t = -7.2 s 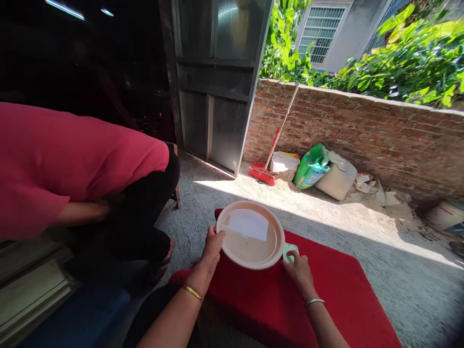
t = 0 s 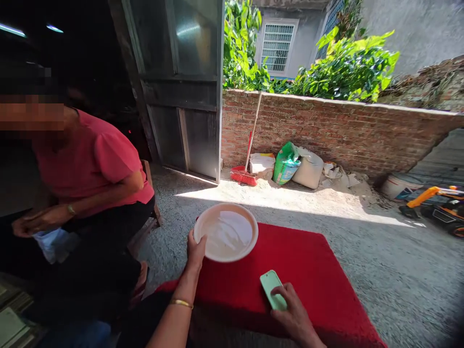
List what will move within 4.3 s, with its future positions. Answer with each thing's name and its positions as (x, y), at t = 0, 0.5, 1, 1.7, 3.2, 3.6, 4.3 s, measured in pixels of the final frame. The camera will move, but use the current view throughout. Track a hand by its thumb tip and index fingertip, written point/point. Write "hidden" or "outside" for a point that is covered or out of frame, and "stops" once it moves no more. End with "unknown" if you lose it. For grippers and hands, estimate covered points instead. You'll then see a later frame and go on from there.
light green scrub brush: (274, 291) (295, 257) (310, 234) (324, 236) (333, 247) (263, 239) (316, 251)

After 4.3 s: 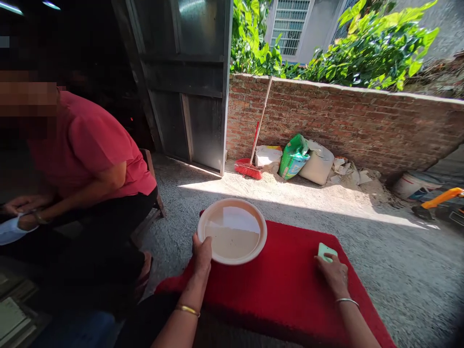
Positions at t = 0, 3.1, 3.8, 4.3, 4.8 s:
light green scrub brush: (327, 254) (367, 328) (320, 292) (253, 294) (346, 284)
right hand: (317, 254)/(320, 255) (349, 330)/(362, 345) (312, 304)/(321, 306) (256, 314)/(255, 301) (332, 280)/(340, 284)

